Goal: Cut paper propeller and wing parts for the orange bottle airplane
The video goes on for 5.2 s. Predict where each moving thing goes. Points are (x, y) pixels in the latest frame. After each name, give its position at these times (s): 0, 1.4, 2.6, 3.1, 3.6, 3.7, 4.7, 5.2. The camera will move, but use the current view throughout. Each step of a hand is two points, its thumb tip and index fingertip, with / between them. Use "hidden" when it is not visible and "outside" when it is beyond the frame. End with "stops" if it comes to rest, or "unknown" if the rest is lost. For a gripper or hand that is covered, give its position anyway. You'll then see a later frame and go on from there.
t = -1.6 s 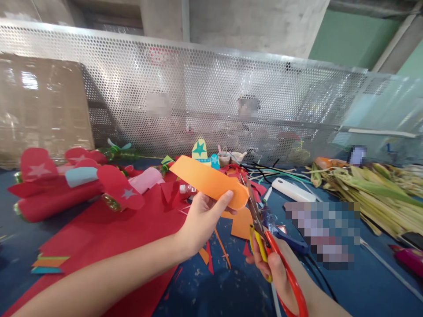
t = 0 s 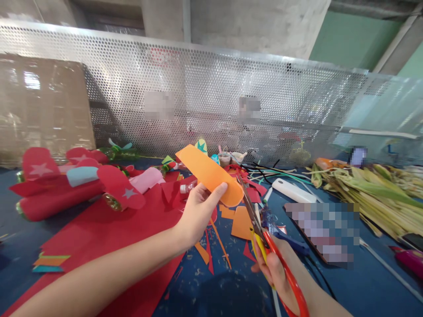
orange paper wing strip: (210, 174) (215, 174) (218, 176) (221, 182) (213, 193) (213, 199) (212, 251) (211, 246)
red and yellow scissors: (263, 238) (260, 235) (261, 234) (260, 235) (247, 223) (245, 223) (255, 222) hidden
left hand: (228, 183)/(230, 181) (234, 184)/(232, 183) (235, 188)/(235, 187) (234, 187)/(233, 187) (230, 205)/(228, 199) (229, 211)/(226, 202) (233, 222)/(231, 236) (228, 210)/(225, 215)
right hand: (264, 249)/(259, 256) (263, 258)/(251, 255) (260, 251)/(259, 259) (258, 247)/(256, 257) (245, 226)/(240, 221) (244, 226)/(239, 220) (253, 229)/(245, 235) unknown

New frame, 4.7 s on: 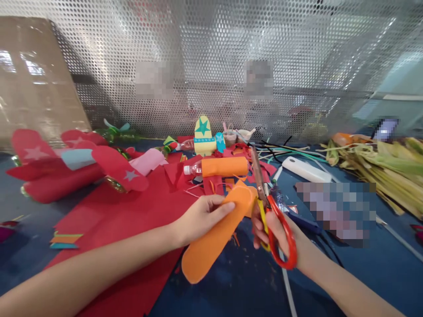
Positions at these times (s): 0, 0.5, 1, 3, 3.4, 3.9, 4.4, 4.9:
orange paper wing strip: (218, 233) (216, 231) (225, 239) (237, 243) (236, 243) (233, 241) (224, 230) (218, 223)
red and yellow scissors: (266, 204) hidden hidden hidden hidden hidden (263, 225) (262, 226)
left hand: (240, 204)/(238, 218) (235, 193)/(231, 197) (239, 201)/(233, 201) (244, 209)/(242, 202) (243, 209)/(242, 201) (243, 209)/(240, 199) (230, 193)/(237, 197) (230, 191)/(233, 198)

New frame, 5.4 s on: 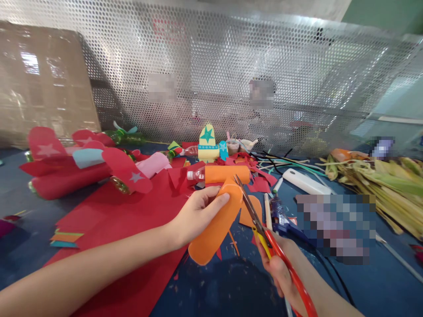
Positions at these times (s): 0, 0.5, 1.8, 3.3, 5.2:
orange paper wing strip: (217, 225) (213, 221) (207, 224) (226, 210) (208, 213)
left hand: (233, 196)/(235, 204) (232, 194)/(232, 205) (235, 200)/(224, 215) (247, 240)/(226, 258) (232, 213)/(234, 239)
right hand: (257, 255)/(262, 262) (265, 252)/(269, 261) (279, 266)/(260, 256) (266, 232)/(264, 253) unknown

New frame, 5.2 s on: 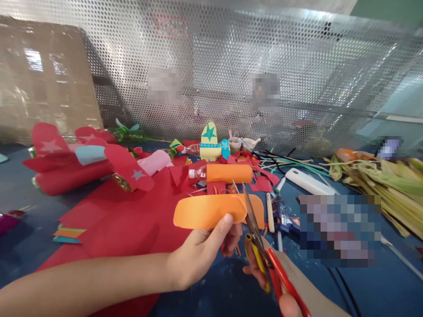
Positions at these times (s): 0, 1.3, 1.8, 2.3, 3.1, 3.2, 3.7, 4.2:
orange paper wing strip: (210, 211) (210, 210) (209, 210) (208, 202) (206, 199) (206, 199) (203, 192) (202, 184)
left hand: (235, 213)/(236, 239) (236, 212)/(236, 238) (235, 212)/(235, 238) (230, 207)/(231, 231) (229, 200)/(225, 225) (228, 200)/(225, 224) (227, 198)/(224, 218) (227, 195)/(224, 208)

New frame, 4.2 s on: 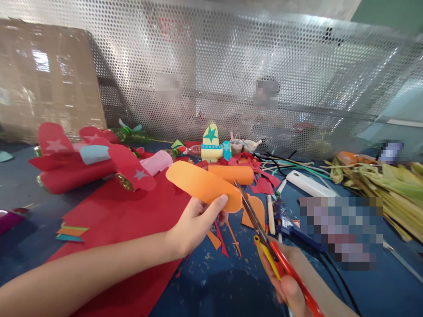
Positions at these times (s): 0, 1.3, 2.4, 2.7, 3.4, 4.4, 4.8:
orange paper wing strip: (204, 185) (208, 177) (215, 185) (214, 183) (209, 187) (237, 217) (230, 236)
red and yellow scissors: (267, 243) (263, 242) (262, 241) (262, 241) (266, 234) (261, 231) (261, 231)
left hand: (229, 196)/(226, 209) (223, 191)/(227, 191) (231, 202)/(231, 202) (231, 202)/(232, 203) (239, 205)/(235, 214) (236, 197)/(237, 203) (243, 216)/(240, 218)
right hand: (289, 283)/(266, 275) (284, 273)/(265, 269) (285, 286)/(240, 247) (277, 281)/(246, 256) (255, 235)/(257, 239) (251, 244)/(258, 254) (251, 248)/(234, 240)

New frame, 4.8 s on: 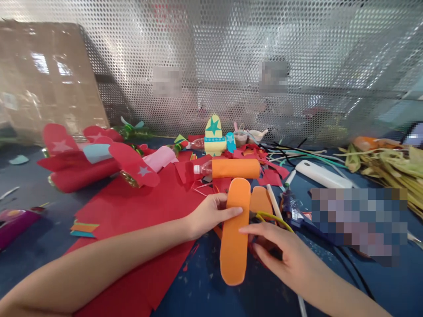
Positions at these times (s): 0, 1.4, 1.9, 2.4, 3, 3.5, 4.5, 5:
orange paper wing strip: (235, 231) (244, 236) (238, 237) (246, 223) (245, 231) (244, 214) (253, 220) (257, 223)
left hand: (249, 210)/(245, 212) (241, 200)/(240, 211) (237, 196)/(235, 208) (244, 208)/(242, 212) (242, 203)/(241, 208) (245, 205)/(242, 217) (253, 244)/(252, 237) (253, 246)/(257, 240)
right hand: (258, 243)/(239, 235) (256, 243)/(245, 246) (252, 244)/(240, 243) (255, 231)/(252, 237) (259, 231)/(246, 234) (256, 230)/(256, 236) (260, 223)/(268, 231) (262, 219)/(267, 229)

